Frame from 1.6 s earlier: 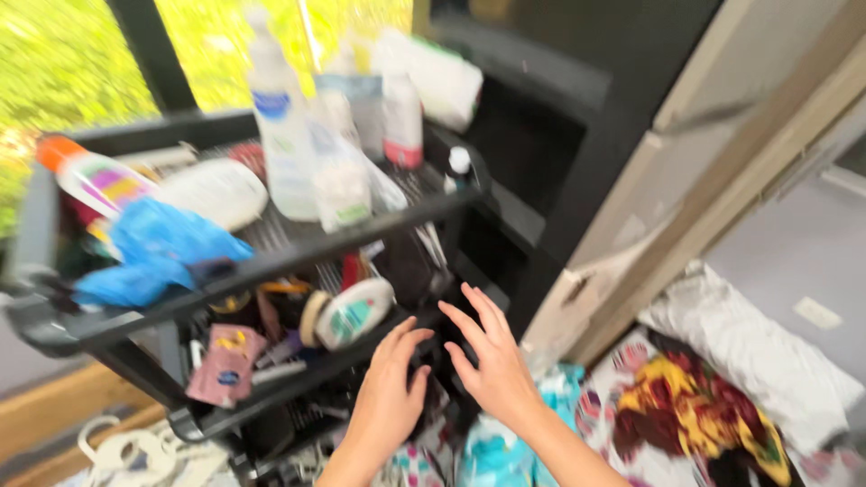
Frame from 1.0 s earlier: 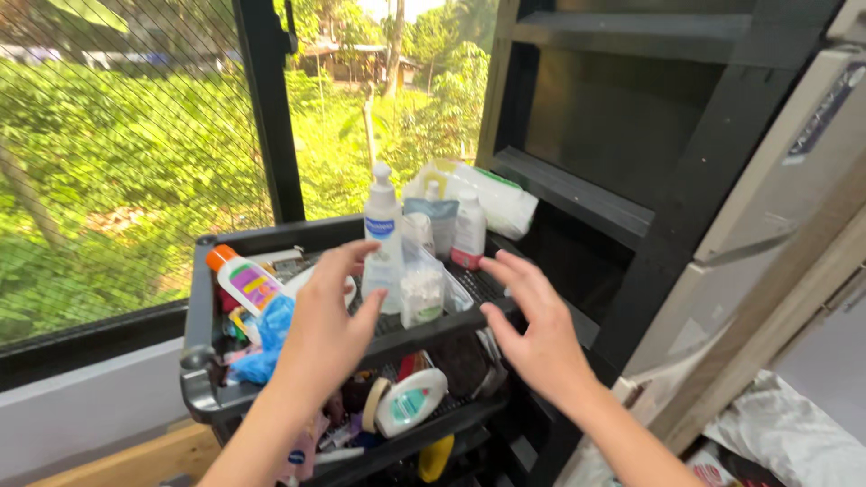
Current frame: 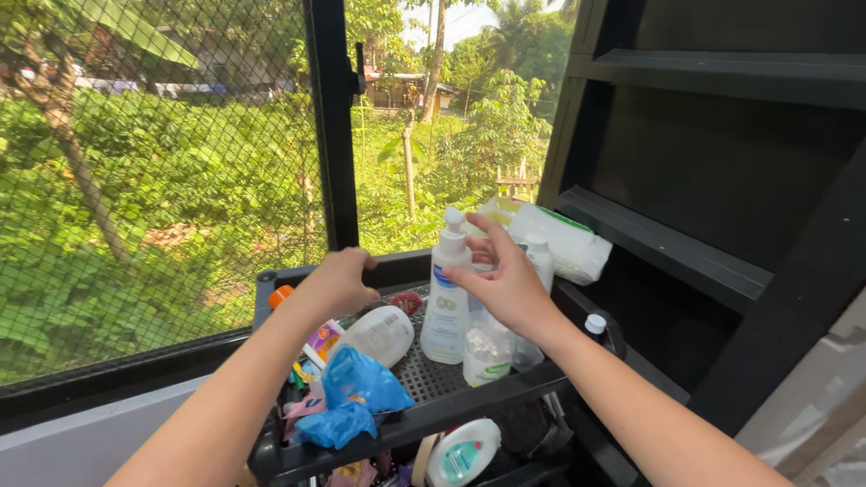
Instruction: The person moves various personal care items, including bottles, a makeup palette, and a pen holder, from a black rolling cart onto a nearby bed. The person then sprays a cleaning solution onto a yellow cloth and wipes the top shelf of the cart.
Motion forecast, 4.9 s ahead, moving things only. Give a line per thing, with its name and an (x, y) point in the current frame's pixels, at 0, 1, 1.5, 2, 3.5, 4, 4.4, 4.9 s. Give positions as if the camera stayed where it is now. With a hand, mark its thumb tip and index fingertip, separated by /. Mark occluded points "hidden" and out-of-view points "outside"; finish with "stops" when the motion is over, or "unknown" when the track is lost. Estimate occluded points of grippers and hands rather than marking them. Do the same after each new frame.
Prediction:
red rose in clear wrapper: (403, 303) (361, 238) (257, 173) (39, 141) (487, 301) (503, 304) (589, 325) outside
blue plastic bag with pink sachets: (352, 396) (352, 396) (352, 396) (352, 396) (372, 383) (349, 299) (482, 353) outside
left hand: (376, 297)/(370, 266) (345, 220)/(350, 222) (227, 138)/(241, 143) (5, 78)/(9, 70) (374, 376)/(376, 344) (334, 265)/(319, 250) (473, 302)/(453, 270) outside
right hand: (449, 276)/(468, 219) (447, 275)/(464, 237) (460, 261)/(493, 201) (297, 279)/(320, 175) (540, 387)/(530, 345) (555, 392)/(545, 351) (639, 432)/(629, 380) outside

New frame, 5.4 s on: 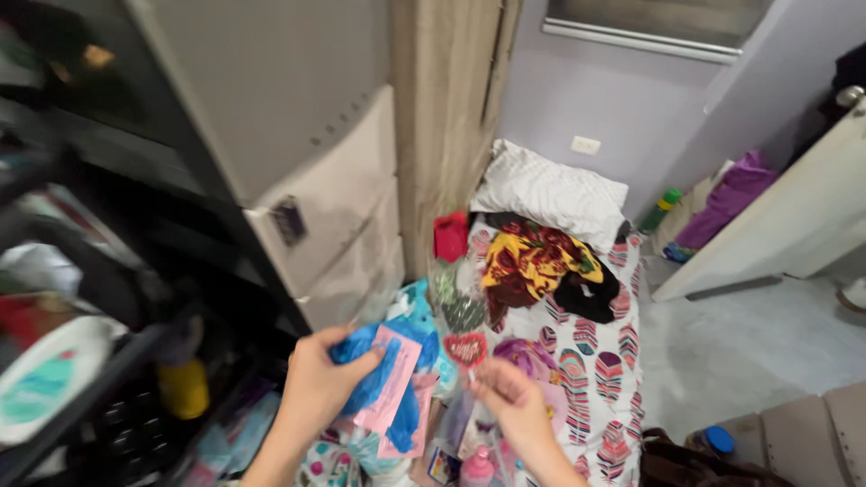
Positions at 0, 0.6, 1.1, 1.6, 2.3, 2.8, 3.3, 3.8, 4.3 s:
red rose in clear wrapper: (463, 322) (451, 453) (441, 452) (417, 420) (415, 424) hidden hidden hidden hidden
blue plastic bag with pink sachets: (390, 383) (401, 460) (401, 433) (399, 418) (394, 415) (403, 410) hidden hidden hidden
left hand: (377, 353)/(367, 340) (399, 452)/(385, 441) (397, 432)/(381, 420) (401, 445)/(381, 392) (404, 454)/(394, 412) (384, 438)/(376, 397) (306, 406)/(297, 365) outside outside
right hand: (476, 388)/(475, 370) (447, 474)/(448, 457) (437, 471)/(438, 453) (432, 467)/(429, 446) (416, 461)/(432, 420) (407, 428)/(409, 387) (316, 391)/(304, 357) outside outside

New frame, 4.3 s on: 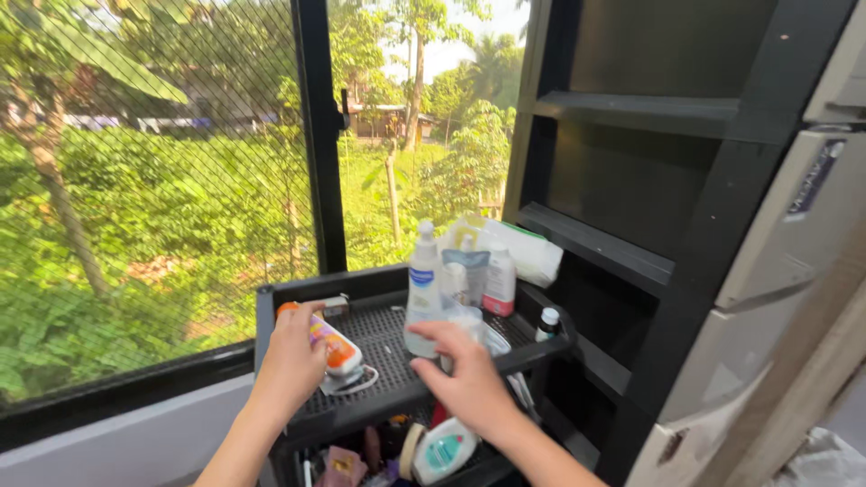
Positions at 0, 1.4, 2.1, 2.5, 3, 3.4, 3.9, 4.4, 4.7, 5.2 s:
white lotion bottle with orange cap: (329, 345) (312, 345) (365, 362) (362, 340) (382, 320) (391, 325) (400, 313) (423, 338) (405, 340) (449, 368)
face mask with yellow braided loops: (346, 380) (346, 380) (323, 364) (341, 378) (340, 338) (349, 320) (356, 316) (372, 330) (363, 335) (414, 339)
green pen: hidden hidden hidden hidden hidden (323, 344) (337, 319) (347, 300) (333, 270) (395, 277)
left hand: (321, 339)/(320, 306) (326, 320)/(302, 293) (319, 325)/(317, 303) (334, 361)/(315, 325) (325, 325)/(326, 315) (333, 305)/(344, 294) (342, 329)/(355, 322) (332, 313)/(325, 301) (333, 283)/(339, 294) (396, 294)/(421, 288)
right hand: (416, 366)/(413, 330) (321, 348)/(321, 317) (329, 347)/(347, 303) (346, 349)/(371, 301) (360, 319)/(372, 295) (355, 305)/(374, 289) (363, 303)/(386, 278) (381, 328)/(394, 300) (369, 332)/(380, 301) (418, 329)/(428, 311)

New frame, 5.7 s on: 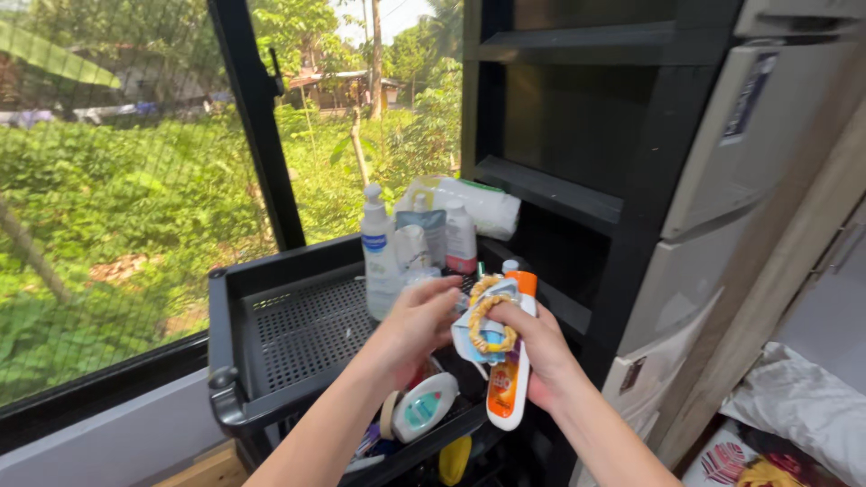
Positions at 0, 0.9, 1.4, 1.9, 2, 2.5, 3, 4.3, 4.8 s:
white lotion bottle with orange cap: (510, 354) (532, 350) (519, 351) (553, 388) (576, 407) outside outside outside outside
face mask with yellow braided loops: (484, 322) (501, 327) (482, 335) (514, 392) (538, 412) outside outside outside outside
green pen: (480, 271) (510, 274) (491, 275) (519, 320) (544, 339) (755, 486) hidden hidden hidden
white pump bottle with blue label: (380, 260) (379, 267) (351, 256) (446, 376) (473, 402) outside outside outside outside
left hand: (452, 292)/(459, 278) (406, 269)/(387, 263) (382, 250)/(367, 245) (475, 384)/(451, 361) (498, 415)/(474, 387) outside outside outside outside
right hand: (492, 309)/(485, 295) (511, 314)/(509, 298) (489, 322)/(493, 298) (519, 379)/(527, 336) (545, 400)/(553, 358) outside outside outside outside

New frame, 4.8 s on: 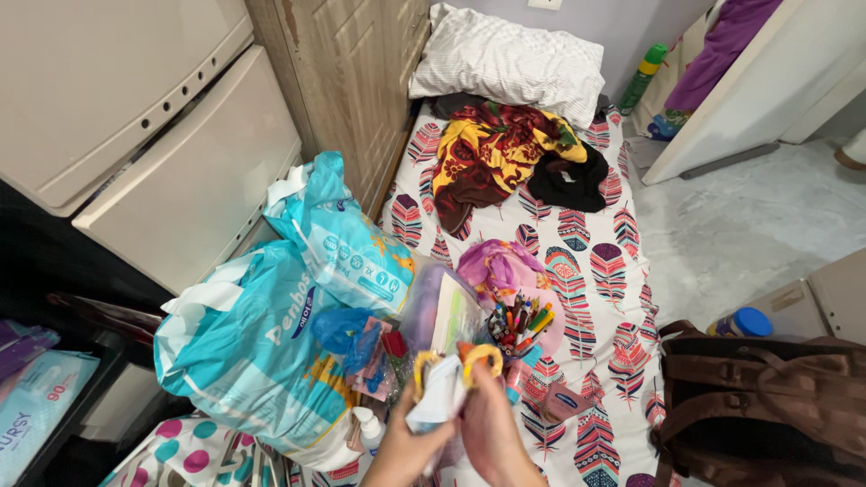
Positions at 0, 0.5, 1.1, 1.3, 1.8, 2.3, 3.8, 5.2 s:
white lotion bottle with orange cap: (465, 379) (467, 417) (460, 390) (458, 388) (461, 387) (485, 339) (457, 351) hidden
face mask with yellow braided loops: (441, 388) (430, 372) (391, 363) (394, 360) (408, 353) (390, 350) (478, 342) hidden
green pen: hidden (498, 355) (568, 324) (535, 335) hidden hidden hidden hidden
left hand: (454, 418)/(418, 367) (451, 395)/(407, 347) (427, 373)/(405, 346) (430, 371)/(403, 347) (433, 363)/(405, 341) (411, 358)/(408, 347) (424, 375)/(413, 361) (299, 315)/(272, 264)
right hand: (478, 362)/(460, 348) (486, 346)/(475, 340) (575, 320)/(576, 312) (546, 343)/(547, 335) (452, 376)/(446, 345) (471, 339)/(471, 311) (500, 353)/(512, 340) (309, 290)/(289, 244)

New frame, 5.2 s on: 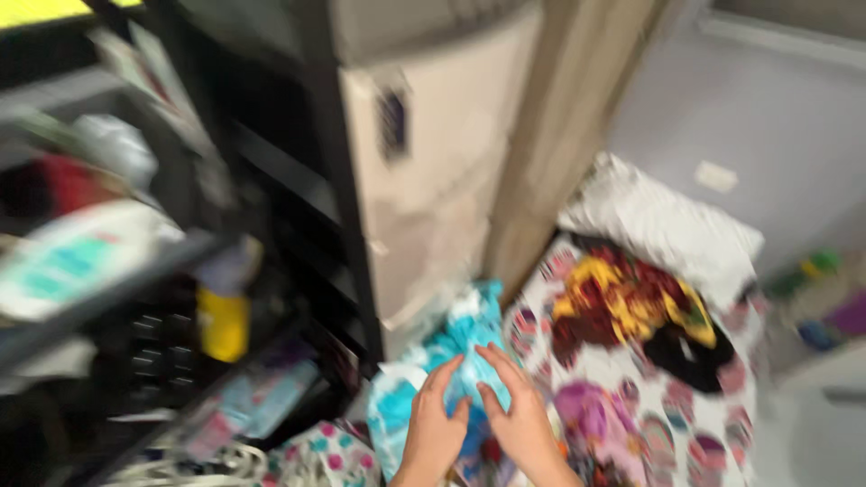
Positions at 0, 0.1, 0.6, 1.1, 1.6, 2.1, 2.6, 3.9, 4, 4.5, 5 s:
left hand: (465, 402)/(459, 357) (441, 389)/(432, 340) (77, 254)/(51, 146) outside outside outside outside outside outside outside outside
right hand: (482, 387)/(481, 349) (455, 375)/(448, 333) (192, 217)/(157, 139) outside outside outside outside outside outside unknown

